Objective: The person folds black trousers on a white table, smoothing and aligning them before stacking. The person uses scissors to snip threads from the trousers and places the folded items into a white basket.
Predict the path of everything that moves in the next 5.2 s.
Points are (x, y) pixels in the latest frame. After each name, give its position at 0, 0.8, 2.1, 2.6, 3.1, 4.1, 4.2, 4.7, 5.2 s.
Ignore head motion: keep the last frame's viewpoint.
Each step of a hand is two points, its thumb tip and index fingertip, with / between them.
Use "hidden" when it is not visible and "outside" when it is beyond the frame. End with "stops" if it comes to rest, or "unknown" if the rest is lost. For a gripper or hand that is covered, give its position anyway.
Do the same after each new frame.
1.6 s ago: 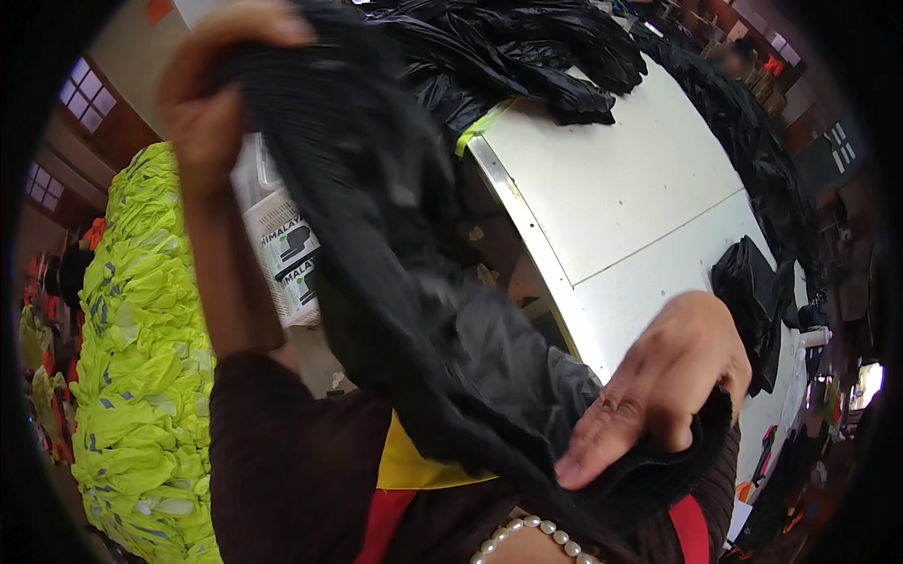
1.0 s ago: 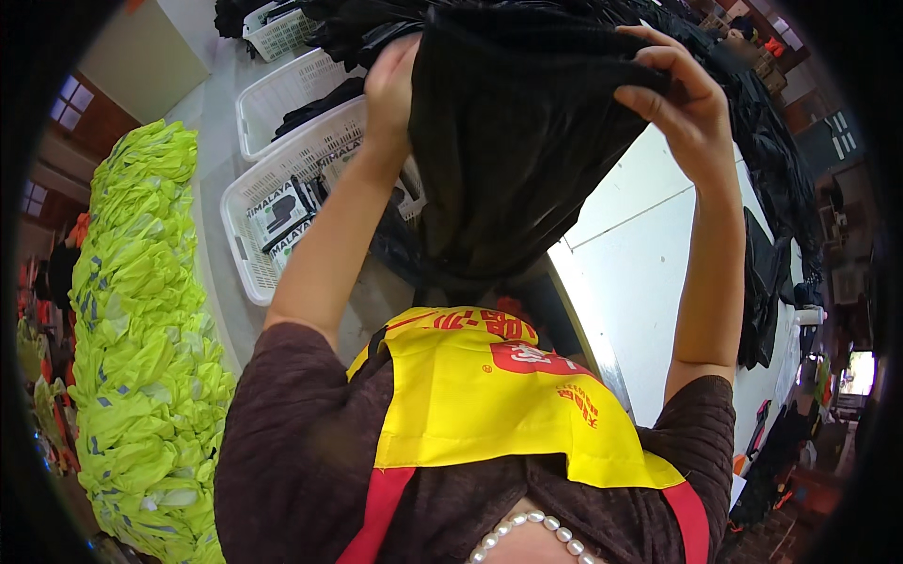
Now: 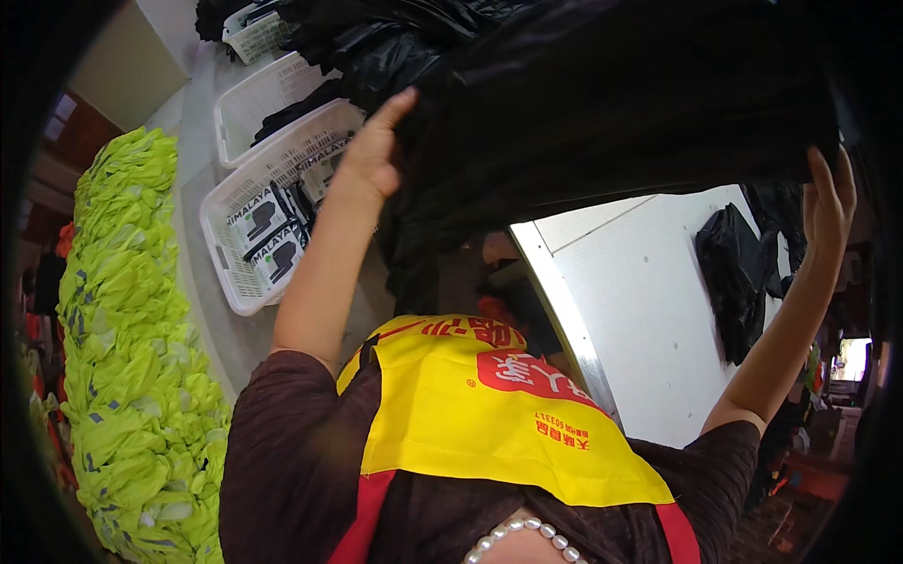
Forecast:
black trousers: (564, 127) (477, 199) (625, 197) (515, 126) outside (622, 264) (621, 265) (619, 238) (607, 226)
left hand: (412, 85)/(438, 97) (350, 172)/(340, 179) (344, 278)/(345, 236) (367, 72)/(363, 63) unknown
right hand: (818, 153)/(819, 135) (708, 140)/(704, 127) unknown

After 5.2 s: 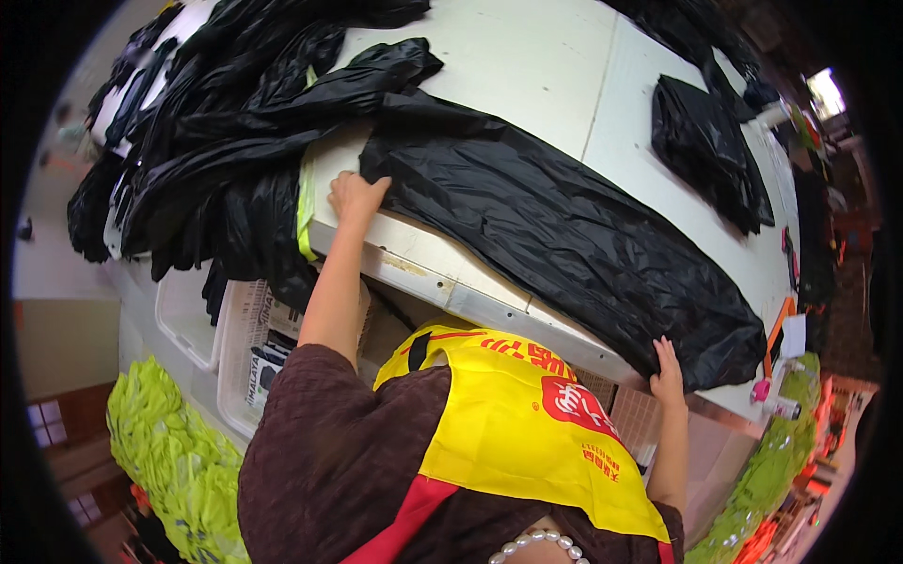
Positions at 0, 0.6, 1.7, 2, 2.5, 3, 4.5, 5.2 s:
black trousers: (564, 233) (606, 262) (569, 264) (620, 286) (622, 305) (602, 290) (624, 275) (670, 294)
left hand: (387, 181)/(358, 183) (365, 183)/(343, 189) (292, 200)/(286, 193) (360, 252)/(370, 217) (325, 180)/(323, 178) (344, 175)/(311, 166) (342, 122)/(353, 114) (695, 344)/(703, 335)
right hand: (661, 376)/(657, 343) (656, 371)/(651, 341) (664, 406)/(685, 378) (710, 376)/(717, 353) (725, 375)/(727, 376) (718, 348)/(724, 357) (577, 307)/(599, 271) (537, 334)/(545, 288)

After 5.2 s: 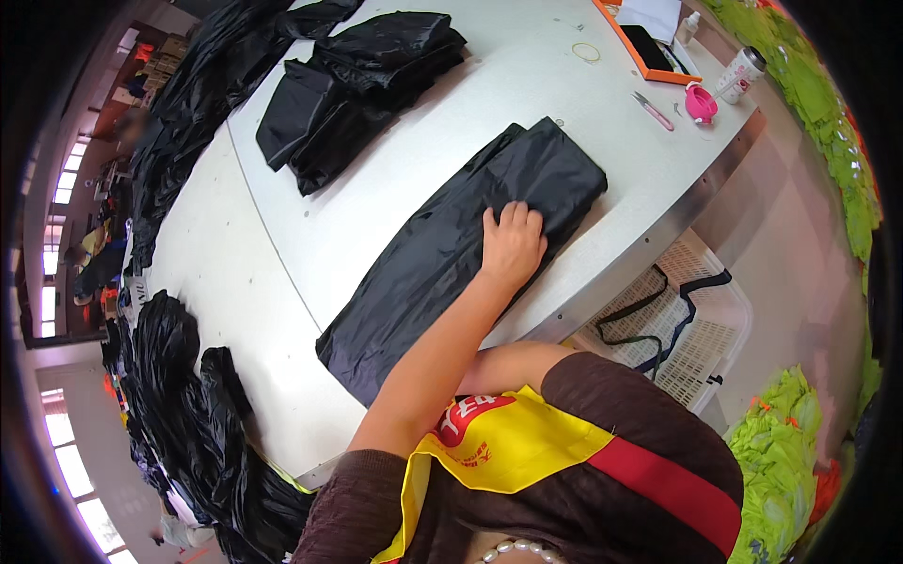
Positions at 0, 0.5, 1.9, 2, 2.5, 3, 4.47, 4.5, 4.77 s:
black trousers: (451, 254) (461, 249) (436, 251) (449, 239) (461, 246) (457, 258) (321, 98) stops
black trousers: (226, 430) (226, 430) (226, 430) (226, 430) (226, 430) (226, 430) (226, 430) (226, 430) (227, 480)
left hand: (539, 236)/(533, 219) (465, 312)/(442, 272) (306, 289)/(302, 269) (402, 250)/(398, 229) (474, 284)/(446, 247) (476, 286)/(445, 248) (360, 361)/(333, 354) (345, 367)/(318, 361) (249, 425)/(215, 427)
right hand: (412, 421)/(380, 392) (399, 419)/(381, 394) (403, 293)/(387, 294) (405, 297)/(389, 300) (509, 349)/(508, 343) (476, 221)/(490, 221) (441, 342)/(445, 342) (444, 365)/(445, 361) (448, 342)/(449, 338)

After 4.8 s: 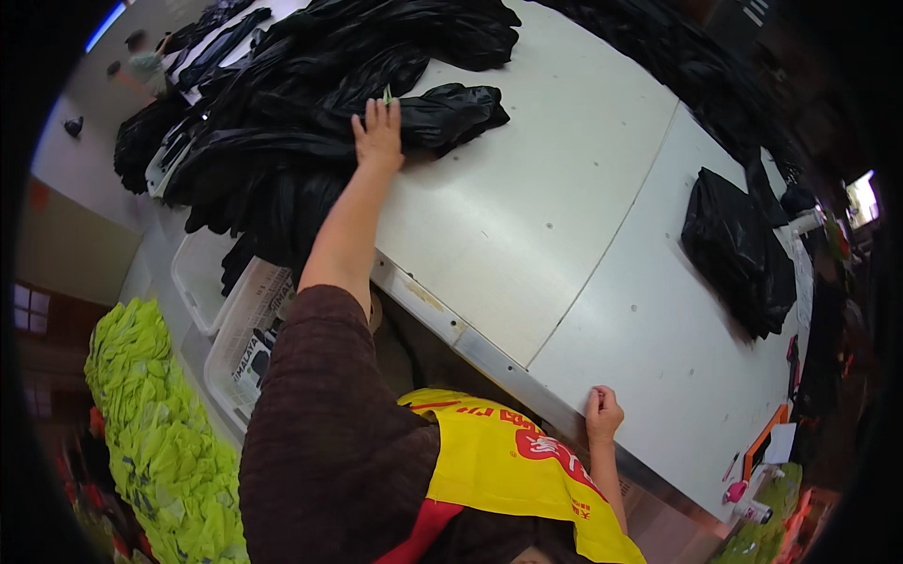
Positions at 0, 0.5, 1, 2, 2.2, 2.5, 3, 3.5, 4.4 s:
black trousers: (332, 134) (337, 271) (451, 342) (540, 407) (519, 402) (500, 411) (486, 395) (475, 388) (408, 344)
left hand: (401, 155)/(395, 106) (407, 304)/(395, 287) (416, 417)/(419, 395) (511, 474)/(512, 485) (485, 473)/(480, 482) (407, 461)/(390, 444) (437, 518)/(412, 513) (405, 393)/(376, 386) (159, 506)/(148, 515)
right hand: (596, 392)/(597, 390) (532, 314)/(494, 321) (520, 365)/(526, 341) (619, 475)/(623, 448) (566, 471)/(567, 445) (579, 476)/(596, 466) (593, 458)/(580, 447) (509, 526)/(519, 519) (665, 449)/(691, 445)

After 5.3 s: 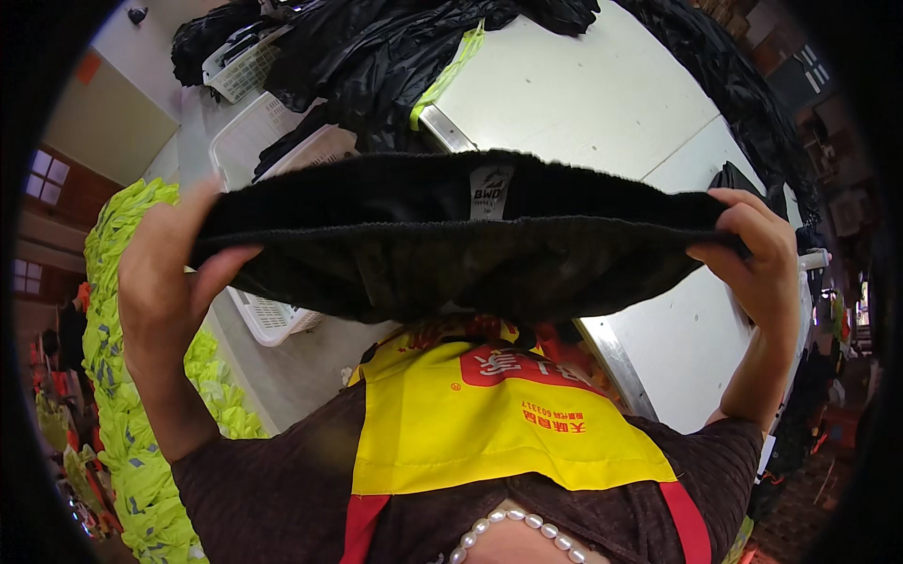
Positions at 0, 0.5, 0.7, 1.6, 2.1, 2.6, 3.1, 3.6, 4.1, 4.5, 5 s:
black trousers: (459, 261) (414, 189) (432, 194) (557, 190) (593, 230) (579, 212) (571, 183) outside (630, 264) (624, 253) (604, 216)
left hand: (235, 250)/(208, 205) (280, 94)/(282, 106) (390, 57)/(409, 64) (464, 224)/(489, 235) (452, 215)/(475, 230) (379, 228)/(385, 197) (405, 220)/(406, 209) unknown
right hand: (699, 249)/(726, 242) (558, 52)/(567, 24) (464, 73)/(466, 27) (703, 120)/(679, 45) (803, 170)/(789, 115) (776, 207)/(770, 167) (751, 44)/(743, 33) unknown

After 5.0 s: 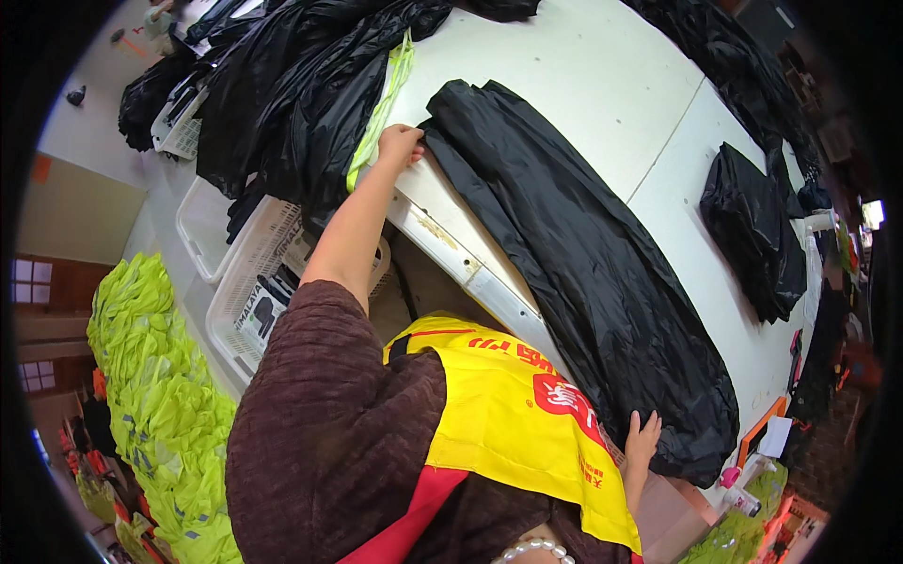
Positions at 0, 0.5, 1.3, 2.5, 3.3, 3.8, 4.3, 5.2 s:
black trousers: (593, 261) (579, 241) (554, 200) (579, 243) (577, 229) (576, 197) (571, 183) (609, 312)
left hand: (421, 128)/(416, 129) (391, 138)/(400, 136) (511, 8)/(521, 13) (406, 158)/(402, 153) (423, 144)/(410, 138) (415, 145)/(409, 147) (413, 113)/(423, 103) (401, 70)/(404, 66)

